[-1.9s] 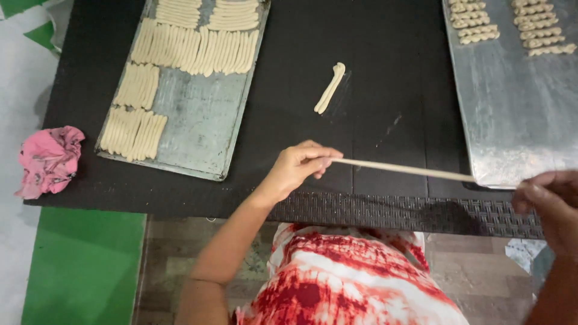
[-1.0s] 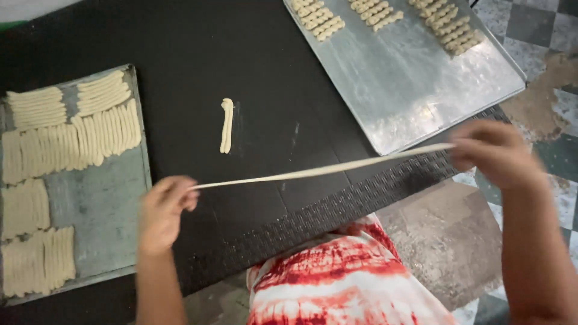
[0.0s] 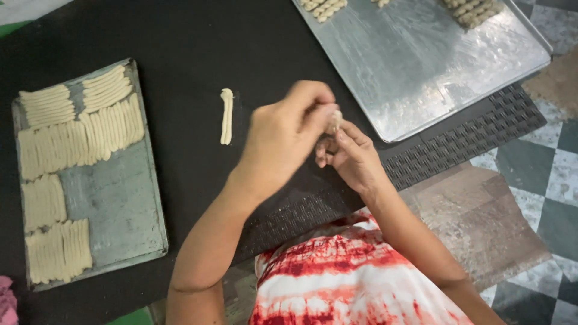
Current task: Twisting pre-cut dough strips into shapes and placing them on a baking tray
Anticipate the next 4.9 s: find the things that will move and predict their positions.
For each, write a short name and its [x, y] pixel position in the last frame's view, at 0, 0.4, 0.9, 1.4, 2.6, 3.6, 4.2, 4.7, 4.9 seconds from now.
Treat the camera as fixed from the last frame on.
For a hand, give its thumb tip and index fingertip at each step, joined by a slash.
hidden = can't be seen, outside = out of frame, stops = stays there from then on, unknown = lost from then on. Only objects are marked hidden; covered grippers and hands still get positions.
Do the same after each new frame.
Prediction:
pale dough strip: [334, 122] [341, 128] [341, 135] [330, 192] [329, 161] [321, 144] [325, 128] [334, 29] [341, 15]
left hand: [332, 109]/[329, 103] [285, 109]/[285, 106] [306, 75]/[297, 51] [269, 178]/[276, 162] [271, 177]/[269, 160] [327, 147]/[319, 136] [326, 123]/[323, 109] [314, 37]/[312, 42] [324, 22]/[321, 22]
right hand: [339, 134]/[330, 124] [409, 146]/[404, 136] [392, 167]/[393, 138] [389, 213]/[388, 192] [387, 156]/[389, 138] [327, 143]/[326, 121] [325, 114]/[321, 124] [352, 15]/[357, 20] [356, 5]/[359, 0]

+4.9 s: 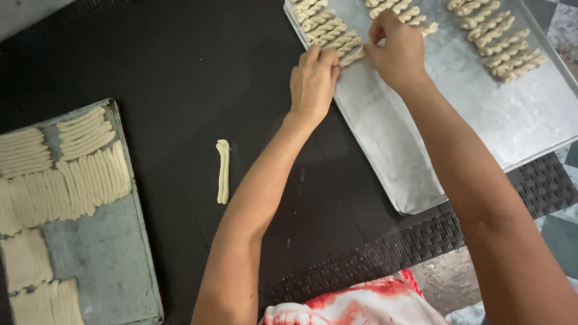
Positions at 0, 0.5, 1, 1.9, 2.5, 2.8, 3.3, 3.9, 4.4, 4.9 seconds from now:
pale dough strip: [226, 172] [226, 172] [226, 166] [267, 123] [318, 238] [301, 231] [322, 242] [334, 258] [351, 227] [336, 192]
left hand: [333, 66]/[330, 70] [213, 155]/[220, 144] [208, 210]/[209, 207] [193, 194]/[195, 161] [231, 281]/[234, 277] [189, 270]/[190, 253] [250, 262]/[250, 261] [334, 262]/[348, 268] [353, 270]/[355, 275] [262, 192]/[276, 175]
right hand: [370, 41]/[374, 38] [269, 127]/[266, 126] [226, 205]/[229, 195] [266, 97]/[270, 106] [419, 226]/[435, 235] [457, 212]/[448, 212] [415, 221]/[413, 221] [353, 292]/[343, 268] [352, 246]/[342, 232] [409, 240]/[411, 223]

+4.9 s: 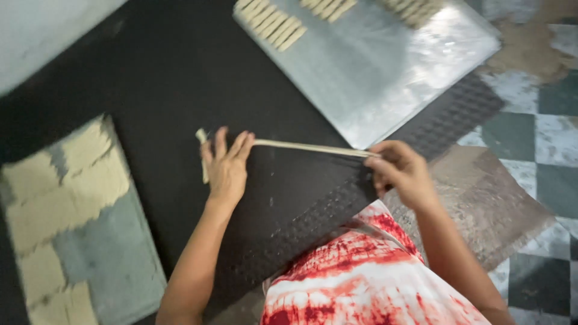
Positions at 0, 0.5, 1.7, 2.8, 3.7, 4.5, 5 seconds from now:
pale dough strip: [309, 147] [329, 178] [319, 165] [287, 170] [295, 72] [298, 46] [298, 46]
left hand: [242, 155]/[251, 138] [281, 170]/[264, 137] [271, 171]/[256, 141] [294, 175]/[286, 166] [274, 85]/[276, 82] [211, 117]/[209, 103] [206, 173]/[202, 177]
right hand: [374, 164]/[374, 151] [380, 185]/[386, 168] [375, 169]/[376, 149] [292, 171]/[285, 146] [310, 55]/[312, 58] [256, 74]/[259, 78] [210, 136]/[211, 133]

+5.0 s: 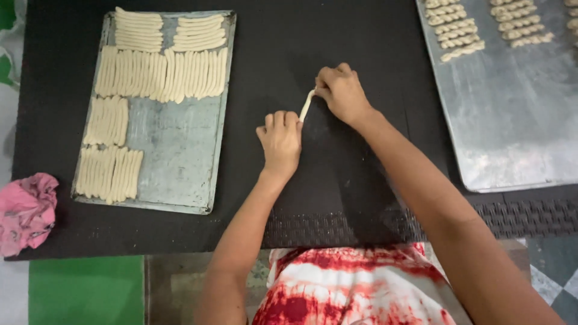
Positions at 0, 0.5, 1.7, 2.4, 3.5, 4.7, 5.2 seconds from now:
pale dough strip: [306, 107] [294, 103] [369, 148] [395, 158] [389, 154] [398, 138] [396, 170]
left hand: [300, 123]/[294, 124] [278, 111]/[277, 101] [261, 145]/[263, 139] [413, 144]/[413, 139] [339, 110]/[354, 78] [359, 98]/[369, 89] [341, 155]/[341, 120]
right hand: [318, 90]/[322, 88] [309, 95]/[315, 91] [500, 136]/[497, 143] [450, 135]/[432, 124] [437, 200]/[443, 176] [438, 180]/[436, 172] [462, 205]/[476, 183]

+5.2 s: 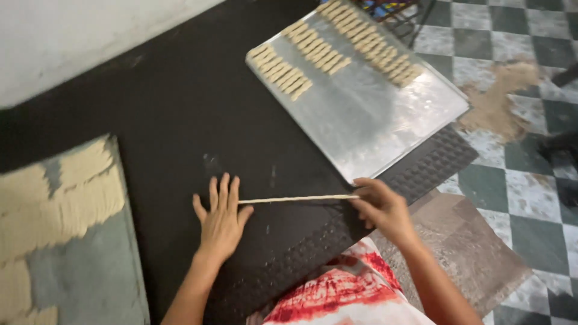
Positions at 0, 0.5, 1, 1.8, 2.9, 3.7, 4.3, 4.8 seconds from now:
pale dough strip: [296, 199] [277, 210] [276, 204] [305, 154] [318, 97] hidden hidden hidden
left hand: [250, 208]/[236, 179] [259, 201]/[258, 187] [285, 198]/[282, 193] [307, 155]/[305, 142] [325, 192]/[326, 177] outside outside outside
right hand: [354, 202]/[354, 181] [299, 196]/[294, 179] [289, 193]/[283, 172] [307, 147]/[307, 156] [323, 103]/[321, 96] [33, 323]/[39, 308] outside outside

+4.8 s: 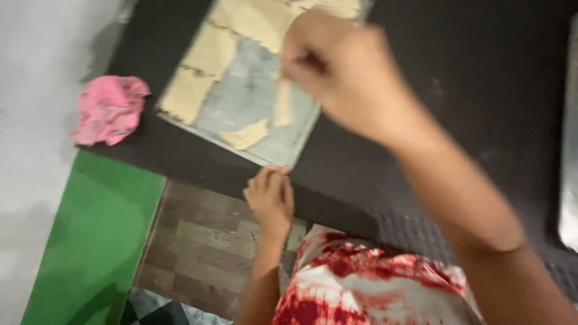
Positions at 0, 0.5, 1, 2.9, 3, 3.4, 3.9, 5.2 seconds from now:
pale dough strip: [285, 101] [523, 123] [487, 122] [487, 122] [487, 122] [493, 116] outside [463, 229]
pale dough strip: [280, 101] [518, 120] [482, 120] [482, 120] [482, 120] [487, 114] [485, 122] [505, 146]
left hand: [285, 180]/[289, 175] [367, 160]/[379, 154] [334, 189]/[336, 181] unknown
right hand: [291, 71]/[295, 68] outside [296, 126]/[298, 124] [498, 135]/[497, 131] [492, 145]/[493, 141] [474, 159]/[480, 151] outside outside

